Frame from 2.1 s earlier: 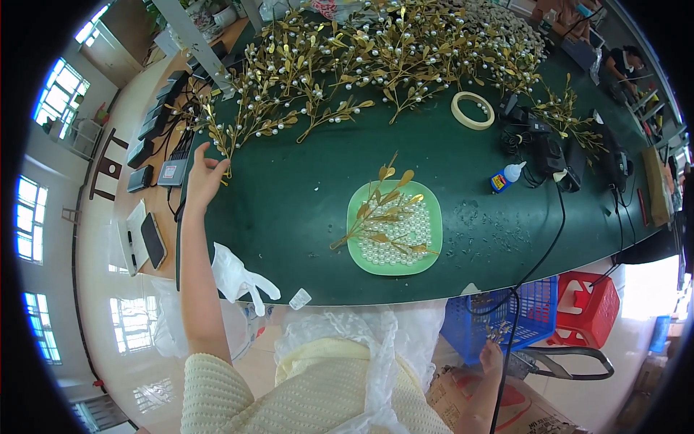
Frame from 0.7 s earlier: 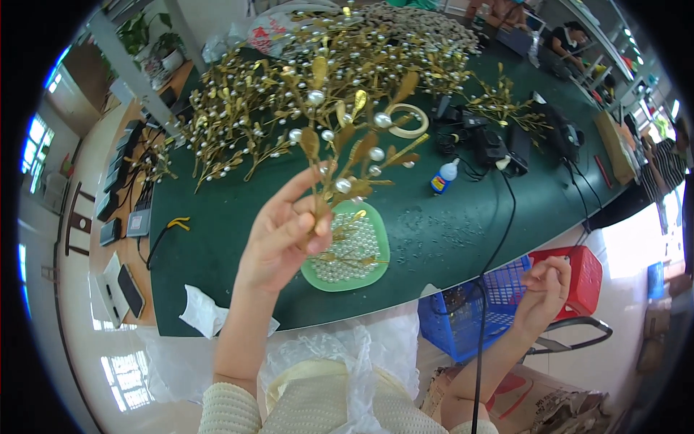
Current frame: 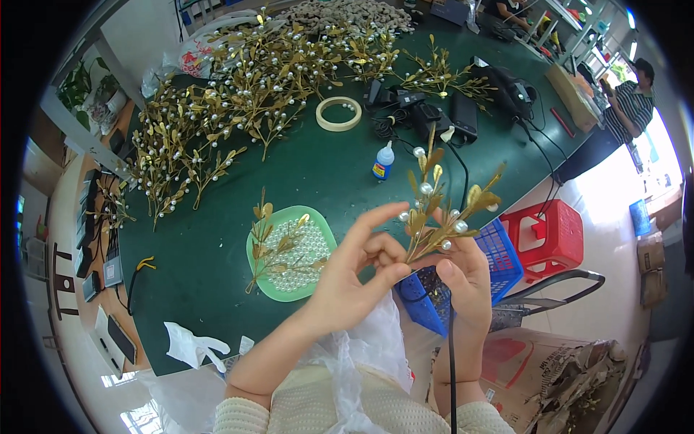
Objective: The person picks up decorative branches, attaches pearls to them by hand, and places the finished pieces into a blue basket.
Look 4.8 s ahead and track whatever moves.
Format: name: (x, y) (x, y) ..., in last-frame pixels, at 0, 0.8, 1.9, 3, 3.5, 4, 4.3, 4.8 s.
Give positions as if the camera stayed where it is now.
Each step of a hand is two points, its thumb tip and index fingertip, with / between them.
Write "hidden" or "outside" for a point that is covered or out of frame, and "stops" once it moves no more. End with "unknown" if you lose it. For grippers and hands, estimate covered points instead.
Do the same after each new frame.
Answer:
gold branch with pearls: (442, 206) (529, 229) (444, 292) hidden hidden hidden hidden hidden
gold branch with pearls: (112, 206) (112, 206) (112, 206) (102, 218) (407, 141) (520, 263) (456, 286) hidden
left hand: (405, 272)/(402, 209) (413, 301)/(427, 250) (256, 383)/(230, 370) (110, 228)/(100, 225) (366, 233)/(366, 152) (416, 316)/(437, 284) (376, 313)/(387, 292) (398, 312)/(399, 309)
right hand: (436, 260)/(435, 213) (499, 249)/(510, 222) (451, 303)/(453, 303) (477, 297)/(480, 293) (486, 257)/(480, 180) (513, 276)/(524, 271) (468, 287)/(475, 295) (535, 202)/(539, 199)

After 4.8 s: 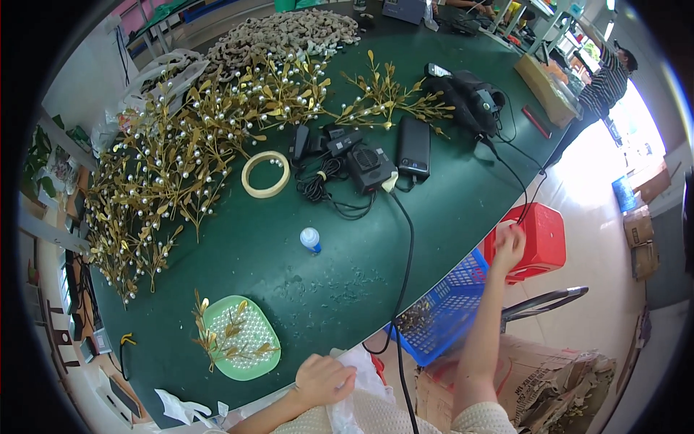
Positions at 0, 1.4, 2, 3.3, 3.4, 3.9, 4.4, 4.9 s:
gold branch without pearls: (425, 105) (425, 105) (430, 103) (465, 89) (463, 91) (511, 220) (479, 228) (344, 270)
left hand: (351, 375)/(351, 374) (372, 379)/(369, 378) (373, 382)/(368, 378) (370, 379)/(362, 380) stops
right hand: (505, 231)/(510, 226) (327, 91)/(326, 85) (400, 82)/(401, 77) (486, 92)/(481, 92) (484, 94)/(477, 93) (535, 222)/(532, 216) (509, 242)/(506, 231) (367, 287)/(348, 269)

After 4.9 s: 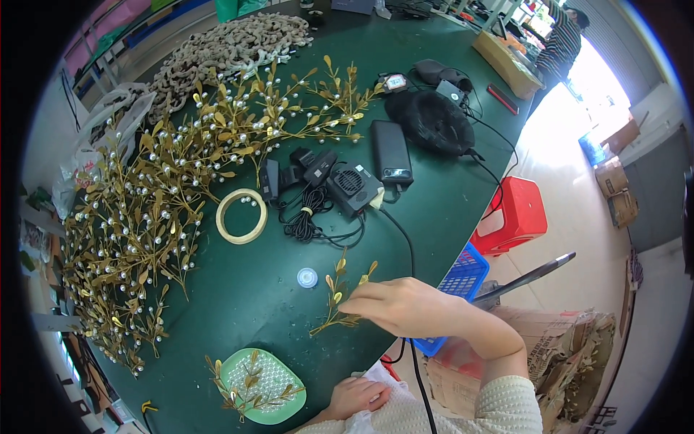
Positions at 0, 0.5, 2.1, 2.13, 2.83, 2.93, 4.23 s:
gold branch with pearls: hidden hidden (261, 102) (264, 104) (237, 141) (170, 163) (491, 163)
tangled bunch of gold pearl branches: (249, 114) (249, 114) (270, 129) (271, 131) (269, 147) (246, 154) (275, 134)
left hand: (388, 391)/(381, 392) (390, 391)/(383, 391) (397, 383)/(390, 384) (398, 382)/(391, 383) (394, 383)/(391, 381) (393, 381)/(390, 379) (376, 388)/(375, 387)
right hand: (374, 316)/(352, 304) (319, 136)/(316, 114) (299, 70)/(291, 62) (307, 73)/(300, 66) (279, 93)/(275, 85) (184, 120)/(191, 105) (533, 232)/(528, 218)

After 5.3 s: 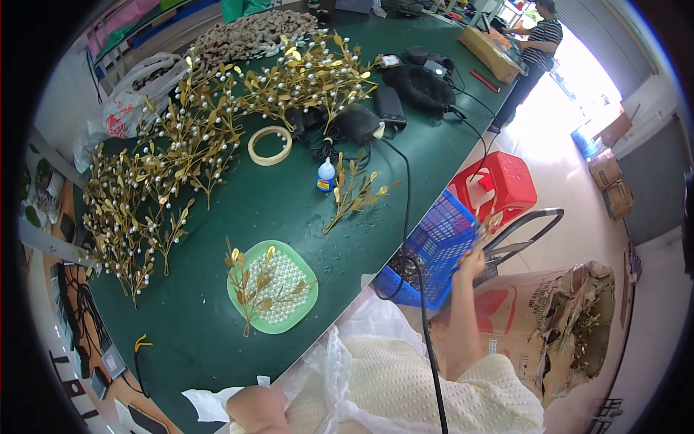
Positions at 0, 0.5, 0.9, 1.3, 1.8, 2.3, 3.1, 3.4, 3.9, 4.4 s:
gold branch with pearls: (485, 231) (426, 243) hidden hidden hidden hidden hidden hidden hidden hidden
gold branch with pearls: hidden hidden (192, 86) (192, 86) (179, 89) (171, 25) (474, 212) hidden hidden hidden
gold branch with pearls: hidden hidden hidden hidden hidden hidden hidden (110, 165) (137, 153) (115, 187)
right hand: (478, 244)/(471, 244) (426, 253)/(418, 258) (461, 158)/(458, 153) (243, 97)/(241, 80) (196, 91)/(191, 86) outside (479, 224)/(484, 219) (430, 124)/(425, 116) (213, 143)/(206, 137) (221, 138)/(221, 136)

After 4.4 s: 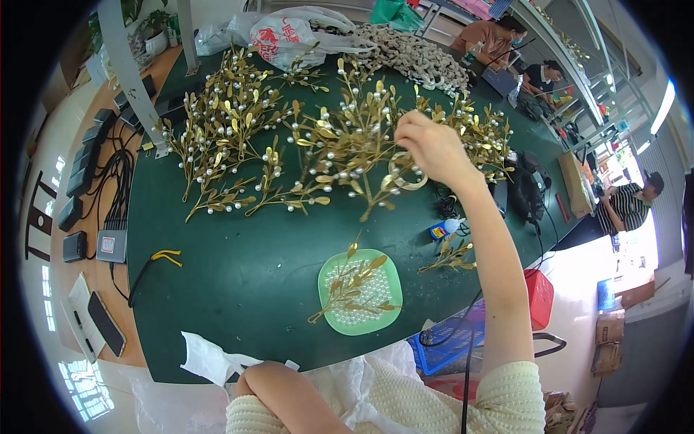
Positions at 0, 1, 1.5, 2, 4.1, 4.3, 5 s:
gold branch with pearls: (367, 117) (386, 117) (432, 74) (488, 139) (462, 213) (523, 247) hidden
right hand: (406, 143)/(405, 141) (425, 117)/(424, 116) (466, 84)/(465, 84) (517, 151)/(514, 149) (503, 198)/(498, 196) (573, 260)/(568, 257) (511, 227)/(509, 218)

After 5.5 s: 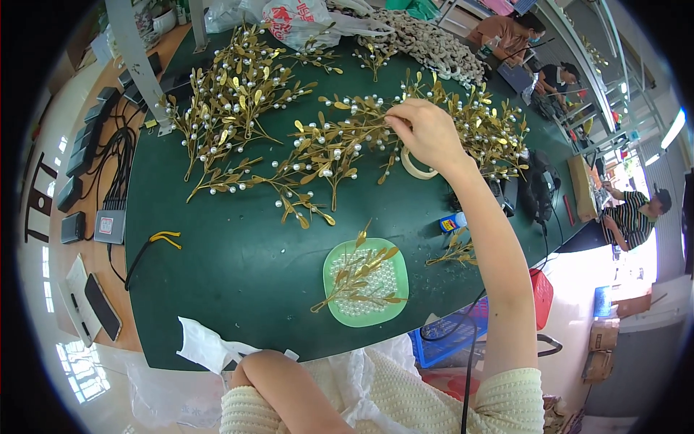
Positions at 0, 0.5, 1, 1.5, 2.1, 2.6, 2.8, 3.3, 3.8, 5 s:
gold branch with pearls: (358, 111) (491, 57) (520, 301) hidden hidden hidden hidden hidden hidden hidden
gold branch with pearls: (327, 137) (327, 137) (327, 137) (327, 137) (338, 124) (553, 258) (518, 305) hidden hidden hidden
gold branch with pearls: (337, 168) (337, 168) (337, 168) (337, 168) (337, 168) (337, 168) (337, 168) (337, 168) (338, 148) hidden
right hand: (392, 121)/(394, 117) (549, 132)/(548, 119) (534, 317)/(533, 317) (516, 201)/(514, 191) (389, 122)/(390, 116) (567, 295)/(563, 293) (525, 320)/(524, 322) (458, 209)/(453, 199) (333, 170)/(338, 171) (501, 309)/(504, 311)

